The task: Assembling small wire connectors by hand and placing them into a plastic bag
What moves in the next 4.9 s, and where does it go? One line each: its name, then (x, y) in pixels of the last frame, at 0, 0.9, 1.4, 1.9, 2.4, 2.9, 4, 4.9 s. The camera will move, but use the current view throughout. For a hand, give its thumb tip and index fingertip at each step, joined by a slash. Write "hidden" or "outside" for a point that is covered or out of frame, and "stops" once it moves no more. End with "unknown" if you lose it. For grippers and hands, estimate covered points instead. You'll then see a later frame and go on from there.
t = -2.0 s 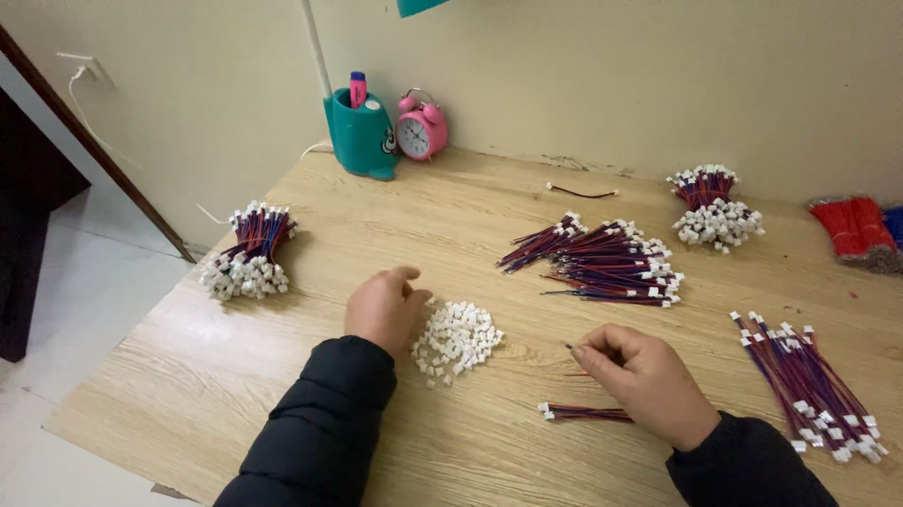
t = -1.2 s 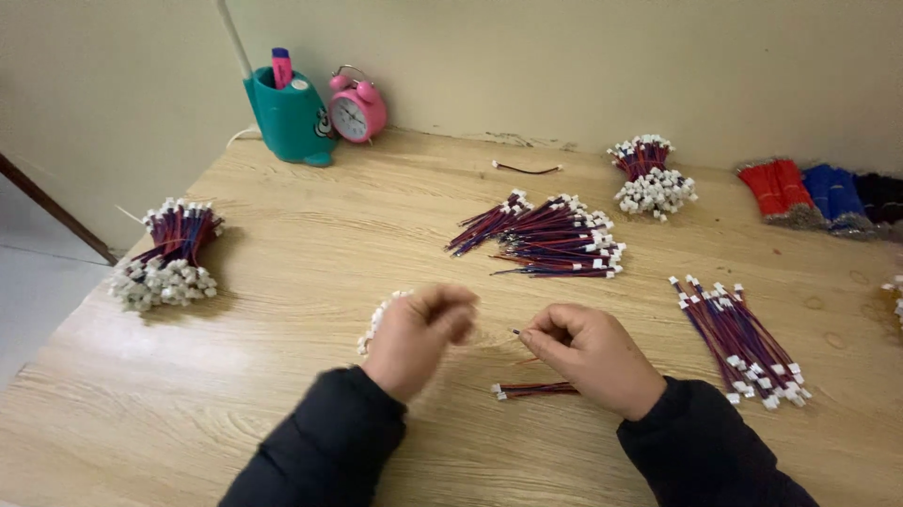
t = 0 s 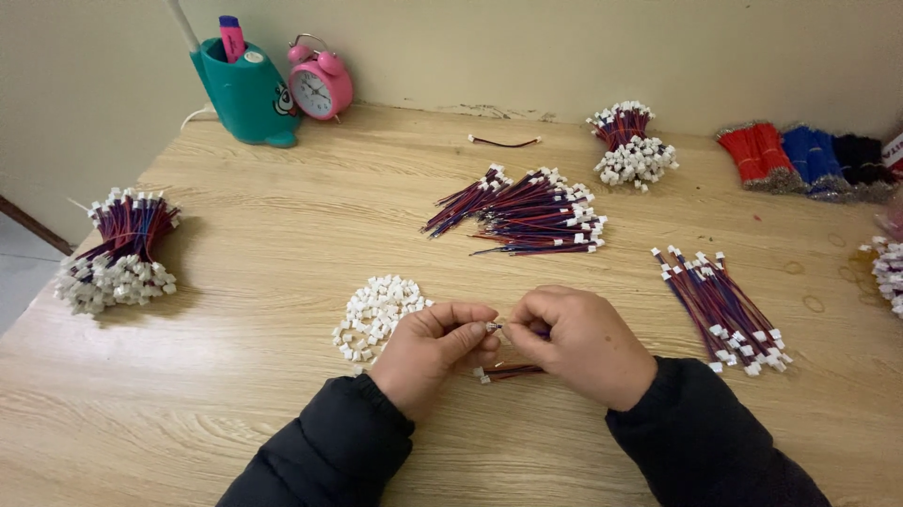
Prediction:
right hand: (509, 329)/(519, 336) (503, 326)/(504, 332) (502, 331)/(505, 335) (498, 327)/(508, 340) (499, 327)/(497, 324) (494, 337)/(496, 338) (497, 320)/(509, 325) (506, 315)/(509, 313)

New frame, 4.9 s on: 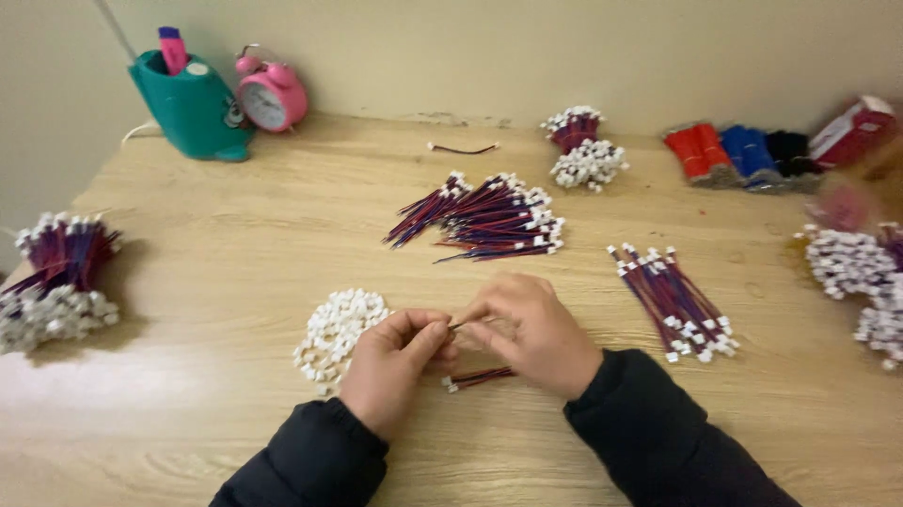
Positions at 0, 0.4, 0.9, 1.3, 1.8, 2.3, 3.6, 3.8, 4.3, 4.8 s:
red and blue wire pair with white plug: (463, 324) (506, 354) (501, 363) (501, 363) (501, 363) (501, 363) hidden hidden hidden hidden
red and blue wire pair with white plug: hidden hidden hidden hidden (486, 255) (488, 256) (478, 318) (457, 329) (458, 316) (454, 316)
left hand: (442, 326)/(448, 326) (457, 341)/(461, 343) (458, 340)/(465, 336) (458, 341)/(465, 334) (460, 342)/(466, 338) (432, 318)/(436, 298) (443, 329)/(446, 339) (449, 334)/(452, 338) (440, 321)/(446, 323) (438, 321)/(440, 326)
right hand: (468, 321)/(471, 319) (544, 243)/(547, 240) (531, 246)/(538, 243) (510, 249)/(508, 241) (504, 246)/(504, 246) (529, 236)/(521, 232) (500, 304)/(508, 291) (462, 335)/(464, 329) (468, 318)/(476, 327) (464, 319)/(462, 310)

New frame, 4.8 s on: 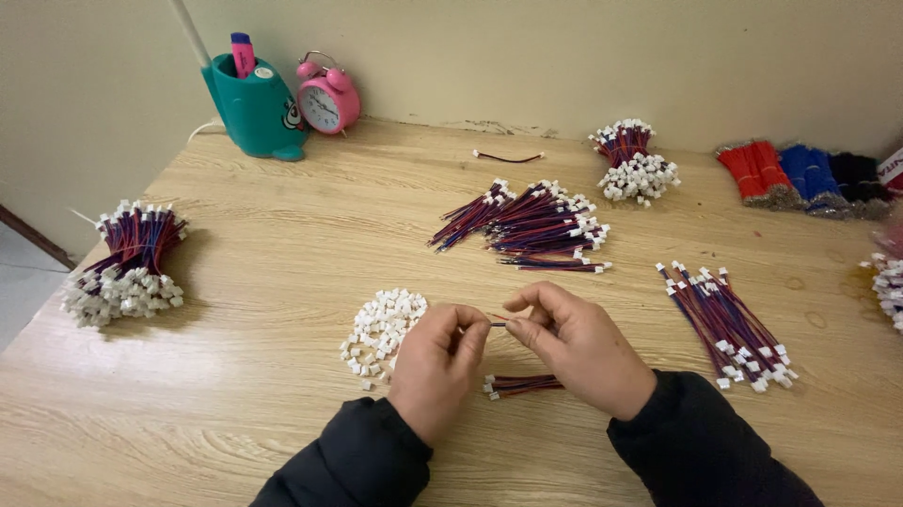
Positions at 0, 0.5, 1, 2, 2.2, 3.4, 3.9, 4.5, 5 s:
left hand: (483, 326)/(485, 331) (459, 308)/(465, 307) (452, 326)/(440, 316) (487, 334)/(489, 322) stops
right hand: (509, 327)/(506, 318) (517, 327)/(518, 336) (516, 330)/(513, 334) (514, 338)/(518, 343) (513, 339)/(518, 348) stops

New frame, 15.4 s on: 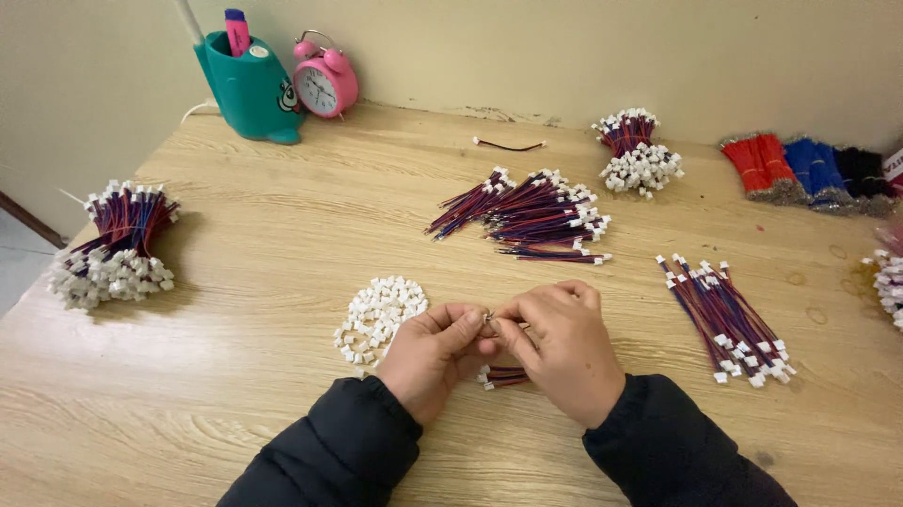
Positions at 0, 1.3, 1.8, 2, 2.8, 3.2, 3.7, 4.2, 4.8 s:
red and blue wire pair with white plug: (497, 320) (496, 311) (499, 313) (500, 315) (538, 330) (541, 353) stops
red and blue wire pair with white plug: hidden hidden hidden hidden (556, 257) (556, 257) (566, 265) (522, 330) (535, 307)
left hand: (478, 314)/(484, 323) (474, 312)/(476, 309) (476, 319)/(472, 304) (478, 321)/(474, 306) (487, 329)/(493, 321) (494, 338)/(500, 335) (492, 323)/(497, 298) (537, 330)/(548, 326) (489, 320)/(490, 333)
right hand: (497, 321)/(501, 324) (505, 321)/(509, 327) (504, 324)/(510, 329) (503, 322)/(509, 331) (606, 247)/(604, 245) (607, 259)/(597, 252) (615, 265)/(612, 259) (549, 322)/(547, 317) (574, 289)/(572, 283)

